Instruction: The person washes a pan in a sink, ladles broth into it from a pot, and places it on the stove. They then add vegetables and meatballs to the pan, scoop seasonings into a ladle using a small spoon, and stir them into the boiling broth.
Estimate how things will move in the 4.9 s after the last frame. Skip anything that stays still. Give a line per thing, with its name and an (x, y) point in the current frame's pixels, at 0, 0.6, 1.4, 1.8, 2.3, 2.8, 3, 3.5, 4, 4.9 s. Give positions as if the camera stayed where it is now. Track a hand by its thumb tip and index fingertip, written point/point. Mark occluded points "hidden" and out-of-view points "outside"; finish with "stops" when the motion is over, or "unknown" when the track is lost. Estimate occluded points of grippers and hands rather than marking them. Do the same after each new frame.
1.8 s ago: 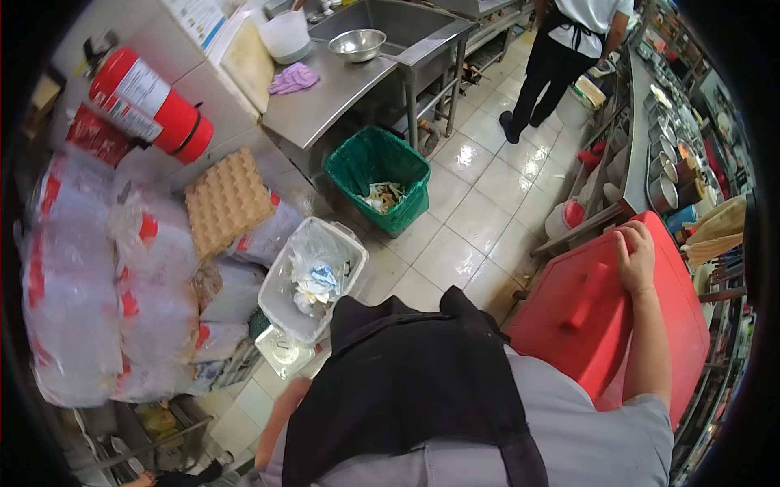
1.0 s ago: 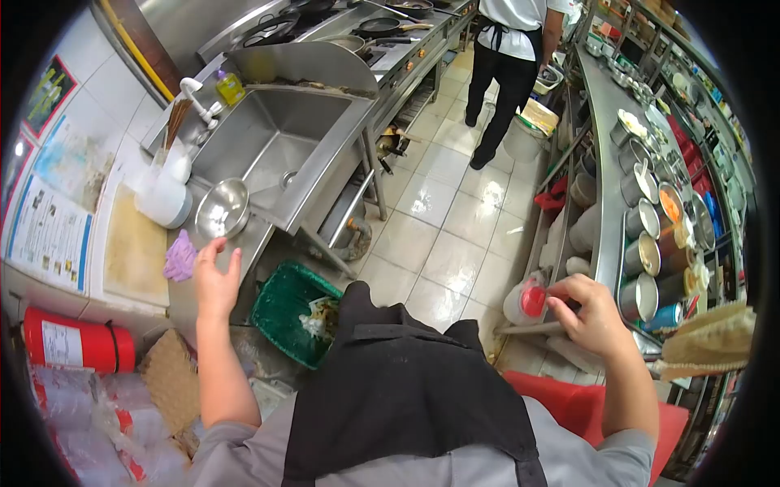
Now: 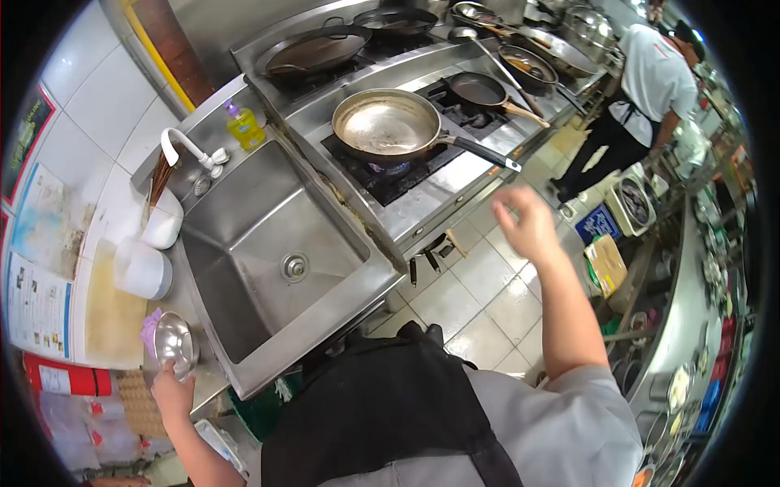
steel frying pan with black handle: (386, 124) (385, 119) (239, 51) (221, 187) (229, 228) (237, 217) (232, 219) (228, 213) stops
left hand: (189, 381)/(172, 364) (223, 368)/(204, 353) (175, 322)/(165, 313) (151, 247)/(156, 249) (216, 161)/(215, 154) (220, 162)/(219, 147) (209, 174)/(206, 167) (231, 231)/(233, 231) (250, 230)/(248, 226) (239, 199)/(234, 191)
right hand: (498, 208)/(501, 195) (440, 189)/(443, 192) (376, 199)/(376, 173) (334, 286)/(342, 269) (305, 295)/(315, 290) (291, 281)/(309, 272) (283, 274)/(302, 270) (294, 278)/(301, 273) (291, 287)/(298, 275) (283, 285)/(291, 277)

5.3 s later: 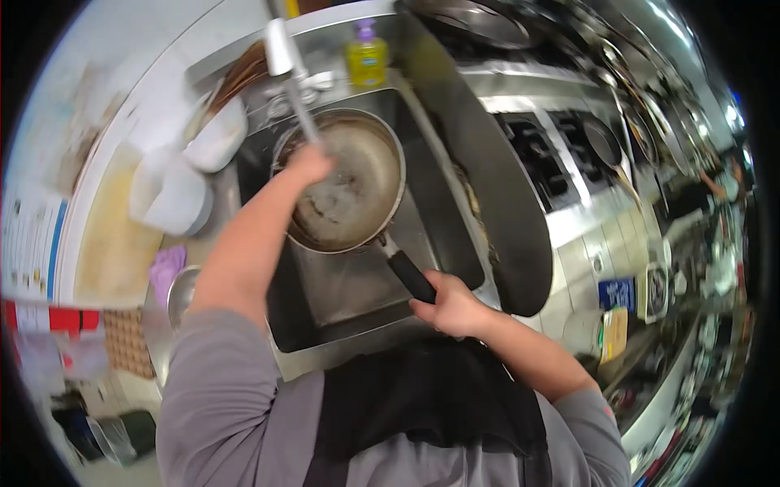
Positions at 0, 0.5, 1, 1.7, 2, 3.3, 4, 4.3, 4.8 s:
steel frying pan with black handle: (342, 180) (335, 194) (350, 167) (376, 208) (375, 215) hidden (397, 210) (379, 219) (356, 231)
long steel ladle with dark handle: (623, 125) (623, 125) (623, 125) (623, 125) (623, 125) (627, 119) (674, 180) (673, 230) (655, 298)
left hand: (330, 160)/(323, 153) (346, 177)/(338, 178) (340, 166)/(348, 170) (403, 245)/(412, 251) (379, 241)/(379, 246) (425, 249)/(428, 254) (399, 247)/(401, 252) (386, 241)/(382, 247) (353, 288)/(346, 303)
right hand: (412, 307)/(417, 294) (415, 310)/(421, 304) (428, 289)/(432, 273) (388, 275)/(387, 272) (495, 340)/(473, 330) (637, 175)/(639, 170) (659, 278)/(655, 269) (627, 368)/(623, 357) (599, 428)/(600, 415)

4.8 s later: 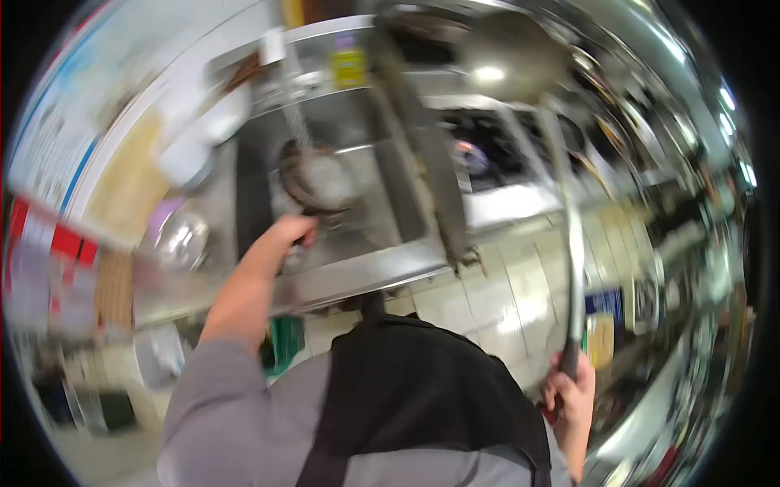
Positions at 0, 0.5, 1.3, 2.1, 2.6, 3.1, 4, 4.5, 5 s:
steel frying pan with black handle: (317, 179) (347, 178) (305, 152) (311, 139) (518, 209) (668, 300) (563, 289) (543, 266) (604, 247)
long steel ladle with dark handle: (564, 183) (560, 215) (625, 256) (593, 247) (614, 322) (620, 368) (606, 372) (634, 338) (669, 295)
left hand: (311, 229)/(303, 239) (307, 236)/(308, 227) (301, 231)/(297, 235) (257, 254)/(241, 238) unknown
right hand: (556, 377)/(555, 361) (544, 390)/(548, 376) (569, 379)/(572, 379) (548, 355)/(544, 369) unknown

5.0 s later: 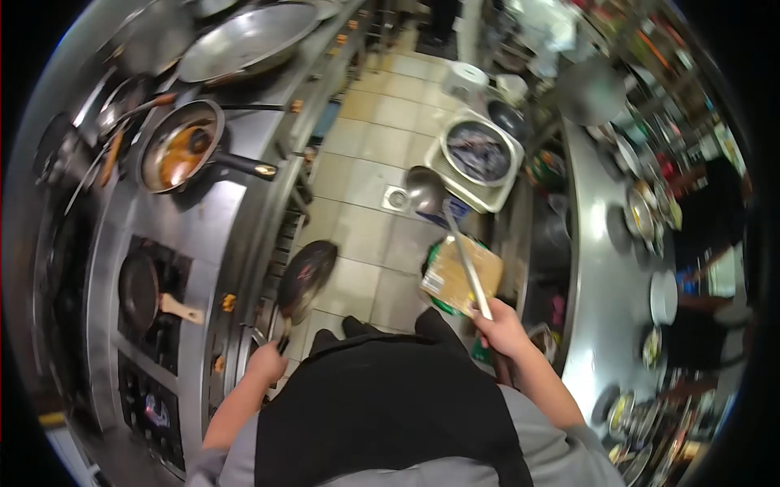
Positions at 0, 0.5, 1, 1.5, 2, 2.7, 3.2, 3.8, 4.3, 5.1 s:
steel frying pan with black handle: (306, 279) (355, 82) (267, 2) outside outside outside outside outside stops
long steel ladle with dark handle: (459, 246) (493, 92) outside outside outside outside outside outside outside outside
left hand: (285, 359)/(275, 345) (323, 214)/(314, 217) (250, 105)/(247, 108) (255, 49)/(255, 53) (250, 34)/(250, 37) (244, 9)/(243, 13) (224, 6)/(221, 11) (204, 3)/(205, 3) (199, 3)/(200, 4) outside
right hand: (477, 319)/(474, 311) (516, 176)/(510, 163) (463, 24)/(450, 15) outside outside outside outside outside unknown

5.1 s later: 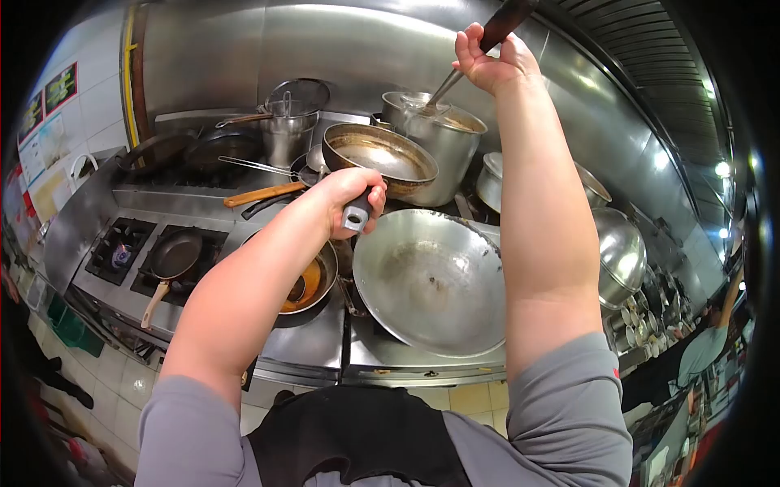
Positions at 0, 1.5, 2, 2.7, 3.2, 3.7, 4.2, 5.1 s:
steel frying pan with black handle: (379, 158) (399, 164) (401, 165) (394, 170) (392, 169) (402, 163) (397, 166) (395, 172)
long steel ladle with dark handle: (453, 78) (445, 108) (451, 101) (449, 113) (468, 130) (447, 107) (443, 105) (469, 118)
left hand: (385, 186)/(379, 186) (391, 208)/(386, 211) (393, 208)/(389, 212) (394, 191)/(388, 192) (384, 196)/(379, 197) (386, 202)/(383, 206) (388, 205)/(381, 209) (391, 192)/(388, 194)
right hand: (498, 30)/(470, 65) (452, 95)/(454, 101) (475, 70)/(464, 80) (505, 54)/(495, 64) (509, 140)/(500, 152) (455, 94)/(452, 100) (468, 82)/(460, 85) (516, 97)/(509, 108)

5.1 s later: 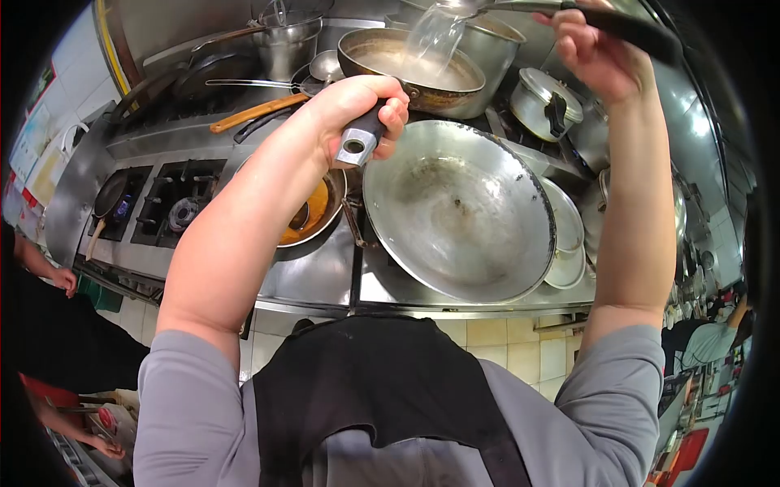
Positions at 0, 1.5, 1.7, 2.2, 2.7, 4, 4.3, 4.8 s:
steel frying pan with black handle: (411, 68) (430, 67) (427, 69) (402, 77) (327, 101) (123, 209) (124, 216) (136, 210)
long steel ladle with dark handle: (518, 7) (490, 2) outside (537, 16) (485, 83) (467, 74) (452, 91) (461, 140)
left hand: (406, 96)/(401, 98) (415, 113)/(405, 116) (415, 112)/(407, 113) (385, 122)/(380, 127) (302, 202)/(298, 210) (143, 279)/(149, 281) (144, 271)/(147, 274) (154, 263)/(154, 265)
right hand: outside/(577, 5) outside outside (603, 21)/(558, 25) (605, 215)/(553, 160) (577, 170)/(545, 139) (565, 194)/(537, 156) (549, 249)/(541, 210)

